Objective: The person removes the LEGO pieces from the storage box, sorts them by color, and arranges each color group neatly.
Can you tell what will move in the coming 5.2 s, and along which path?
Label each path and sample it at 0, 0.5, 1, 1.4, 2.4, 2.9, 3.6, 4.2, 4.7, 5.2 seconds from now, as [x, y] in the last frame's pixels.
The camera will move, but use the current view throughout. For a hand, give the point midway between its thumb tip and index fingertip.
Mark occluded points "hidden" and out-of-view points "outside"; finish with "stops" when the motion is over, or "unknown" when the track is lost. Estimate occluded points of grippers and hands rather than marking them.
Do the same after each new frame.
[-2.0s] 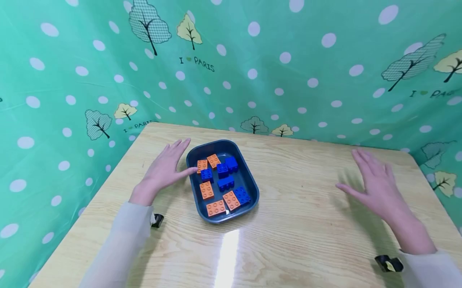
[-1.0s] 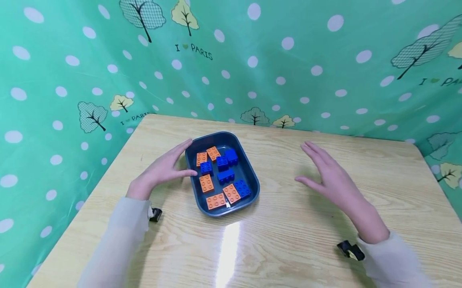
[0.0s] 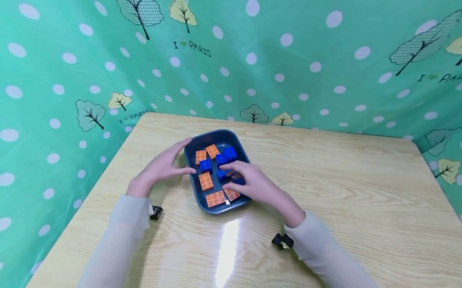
orange LEGO brick: [206, 181] [206, 181] [206, 181] [205, 184] [206, 183] [214, 169] [256, 150] [284, 151] [291, 155] [292, 160]
right hand: [219, 178] [208, 180] [204, 178] [203, 182] [202, 181] [212, 167] [257, 149] [286, 149] [294, 154] [296, 158]

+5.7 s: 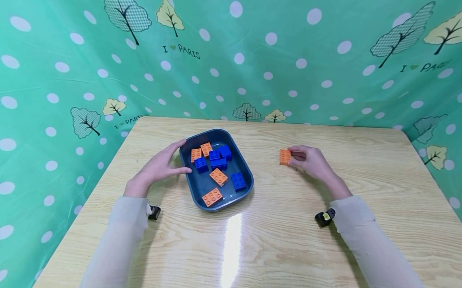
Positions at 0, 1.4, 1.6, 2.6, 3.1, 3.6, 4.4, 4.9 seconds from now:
right hand: [287, 156] [289, 151] [287, 151] [260, 151] [232, 160] [211, 171] [211, 175] [211, 181]

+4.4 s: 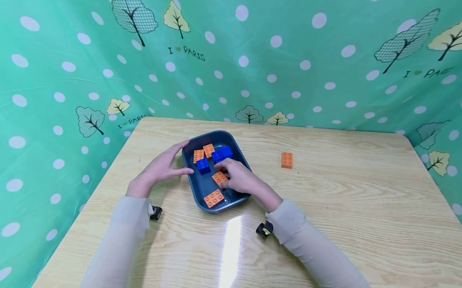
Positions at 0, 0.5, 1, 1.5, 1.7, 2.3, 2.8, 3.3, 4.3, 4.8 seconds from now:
orange LEGO brick: [219, 178] [218, 185] [218, 185] [213, 177] [217, 173] [263, 156] [293, 152] [302, 157] [299, 161] [298, 161]
right hand: [213, 177] [213, 183] [213, 184] [210, 178] [214, 174] [261, 156] [292, 151] [302, 155] [298, 159] [297, 159]

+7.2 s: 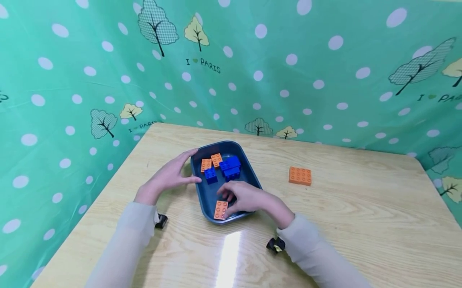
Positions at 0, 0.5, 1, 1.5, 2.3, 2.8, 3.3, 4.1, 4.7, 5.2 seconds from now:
orange LEGO brick: [221, 210] [219, 207] [218, 189] [251, 169] [317, 160] [322, 171] [319, 178] stops
right hand: [217, 205] [216, 207] [217, 190] [252, 170] [319, 160] [325, 172] [321, 177] [319, 177] [322, 173] [319, 168]

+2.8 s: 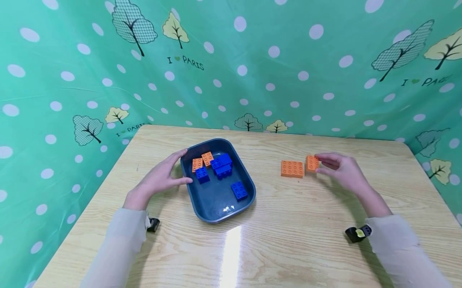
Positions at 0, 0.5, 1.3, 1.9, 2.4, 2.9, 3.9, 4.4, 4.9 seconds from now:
right hand: [314, 164] [311, 169] [309, 169] [312, 166] [308, 161] [298, 159] [271, 159] [250, 161] [229, 165]

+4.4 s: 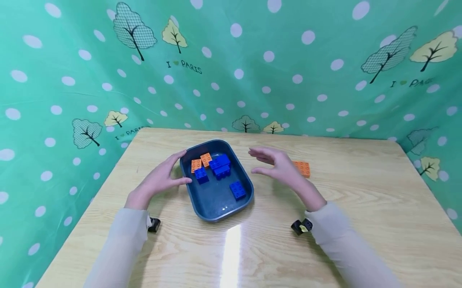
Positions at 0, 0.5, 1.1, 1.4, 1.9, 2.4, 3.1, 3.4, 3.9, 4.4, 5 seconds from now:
orange LEGO brick: [196, 165] [196, 165] [196, 165] [196, 165] [196, 165] [196, 165] [195, 164] [194, 171] [198, 180] [199, 180] [199, 176]
small blue LEGO brick: [201, 175] [201, 175] [201, 175] [201, 175] [201, 174] [198, 180] [198, 183] [198, 183] [208, 190] [214, 196] [214, 196]
right hand: [247, 161] [228, 164] [204, 175] [198, 175] [195, 174] [194, 179] [192, 166] [192, 169] [193, 174] [196, 176] [197, 172]

